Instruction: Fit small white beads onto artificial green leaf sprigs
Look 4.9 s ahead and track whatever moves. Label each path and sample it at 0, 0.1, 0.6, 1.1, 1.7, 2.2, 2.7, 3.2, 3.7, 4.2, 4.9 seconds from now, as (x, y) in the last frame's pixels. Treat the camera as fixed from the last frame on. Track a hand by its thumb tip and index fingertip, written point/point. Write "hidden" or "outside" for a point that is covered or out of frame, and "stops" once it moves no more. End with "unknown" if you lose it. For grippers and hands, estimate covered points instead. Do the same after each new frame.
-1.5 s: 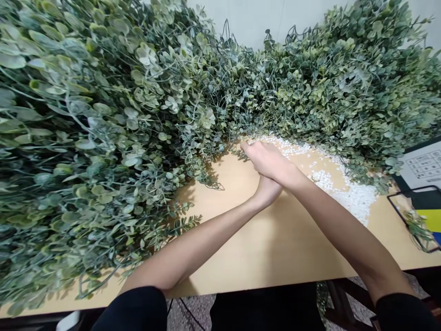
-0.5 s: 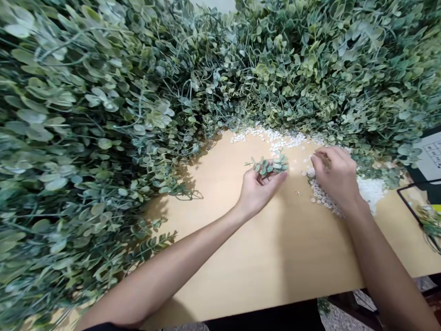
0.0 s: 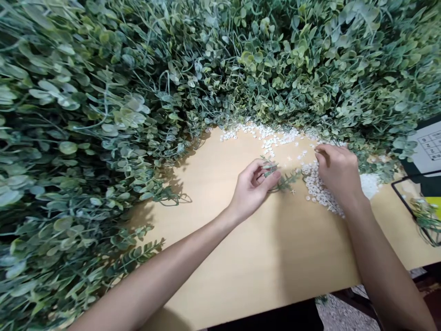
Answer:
green leaf sprig: (280, 178) (280, 183) (275, 179) (277, 183) (274, 187) (274, 189) stops
left hand: (283, 173)/(274, 173) (282, 173)/(275, 173) (275, 171)/(273, 161) (282, 171)/(274, 167) (281, 170)/(280, 177) (282, 172)/(277, 183) (283, 173)/(278, 186) (284, 173)/(279, 186) (284, 174)/(279, 185) (285, 174)/(280, 185) (281, 172)/(274, 184)
right hand: (320, 155)/(314, 152) (320, 155)/(314, 151) (319, 154)/(312, 152) (309, 155)/(300, 154) (289, 175)/(291, 162) (292, 172)/(292, 163) (288, 175)/(289, 167) (288, 176)/(289, 168) (285, 181)/(290, 171) (285, 184)/(293, 174) (281, 184)/(290, 176)

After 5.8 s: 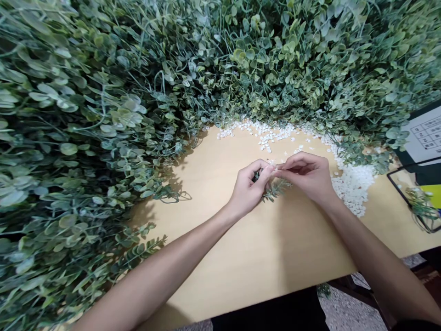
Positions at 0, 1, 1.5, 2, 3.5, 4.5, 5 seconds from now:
green leaf sprig: (271, 185) (263, 169) (265, 170) (266, 172) (268, 181) stops
small white bead: hidden hidden hidden (287, 151) (279, 164) hidden hidden
left hand: (277, 166)/(273, 178) (281, 171)/(266, 162) (275, 164)/(270, 162) (281, 171)/(275, 167) (280, 166)/(271, 183) (280, 171)/(270, 187) (280, 172)/(272, 187)
right hand: (275, 179)/(283, 171) (306, 150)/(300, 146) (309, 147)/(299, 145) (289, 158)/(291, 150) (281, 169)/(284, 159) (280, 175)/(284, 168) (280, 176)/(285, 169)

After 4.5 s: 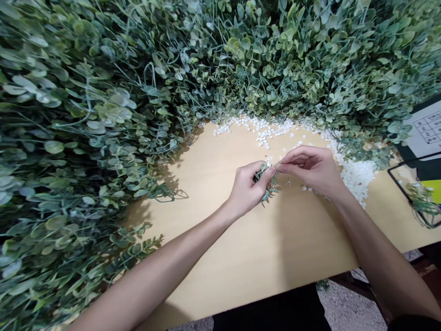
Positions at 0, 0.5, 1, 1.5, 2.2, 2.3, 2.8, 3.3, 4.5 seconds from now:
green leaf sprig: (267, 181) (267, 181) (266, 181) (254, 165) (254, 163) (254, 163) (254, 164) (256, 165) (261, 168)
left hand: (278, 168)/(268, 184) (278, 169)/(270, 184) (277, 168)/(268, 183) (270, 159)/(263, 153) (279, 165)/(259, 156) (280, 165)/(258, 156) (278, 165)/(259, 158) (280, 170)/(262, 160) (283, 173)/(272, 166)
right hand: (278, 172)/(283, 165) (278, 173)/(283, 166) (276, 174)/(281, 168) (282, 160)/(274, 148) (280, 167)/(269, 165) (285, 159)/(277, 154) (315, 148)/(310, 151) (314, 149)/(303, 147) (284, 158)/(285, 150)

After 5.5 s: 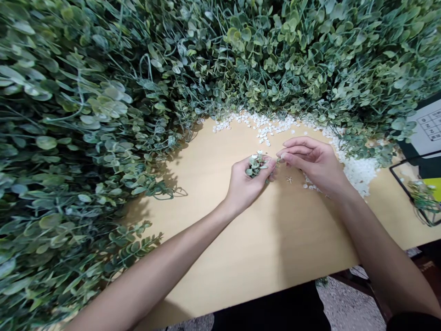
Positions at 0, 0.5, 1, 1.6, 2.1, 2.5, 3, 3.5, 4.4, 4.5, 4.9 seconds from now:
right hand: (284, 160)/(285, 148) (283, 162)/(284, 148) (283, 163)/(284, 148) (284, 161)/(285, 150) (279, 161)/(284, 149) (278, 163)/(285, 144) (280, 162)/(285, 146) (278, 161)/(284, 150) (276, 163)/(283, 155) stops

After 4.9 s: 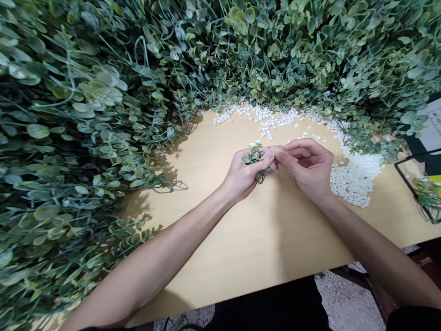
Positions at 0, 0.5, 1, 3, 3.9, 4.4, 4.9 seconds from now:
green leaf sprig: hidden hidden hidden (263, 102) (265, 134) (263, 141) (266, 139)
left hand: (281, 155)/(275, 169) (281, 155)/(274, 166) (281, 153)/(280, 150) (292, 170)/(285, 158) (265, 143)/(250, 143) (261, 147)/(244, 130) (276, 149)/(260, 138)
right hand: (277, 156)/(285, 152) (277, 156)/(284, 149) (284, 150)/(295, 141) (287, 109)/(271, 104) (326, 129)/(323, 131) (332, 135)/(323, 130) (331, 135)/(320, 129)

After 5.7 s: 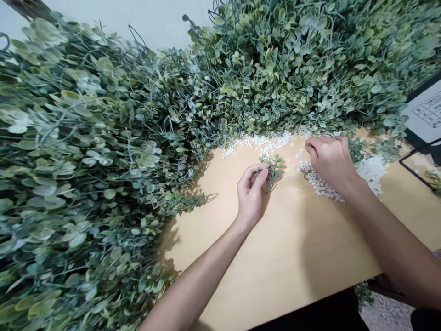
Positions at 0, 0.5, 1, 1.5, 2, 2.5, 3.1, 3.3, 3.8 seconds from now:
green leaf sprig: (272, 170) (276, 176) (279, 178) (280, 182) (279, 184) (279, 186) (279, 188) stops
small white bead: hidden hidden hidden (279, 159) (276, 164) (281, 166) (281, 166) (280, 168) (278, 171)
right hand: (313, 147)/(306, 151) (300, 151)/(288, 151) (288, 157)/(286, 156) (281, 163)/(283, 158) (281, 168)/(278, 162) (283, 168)/(283, 161) (283, 167)/(283, 160) (281, 170)/(282, 162) (280, 172)/(281, 164)

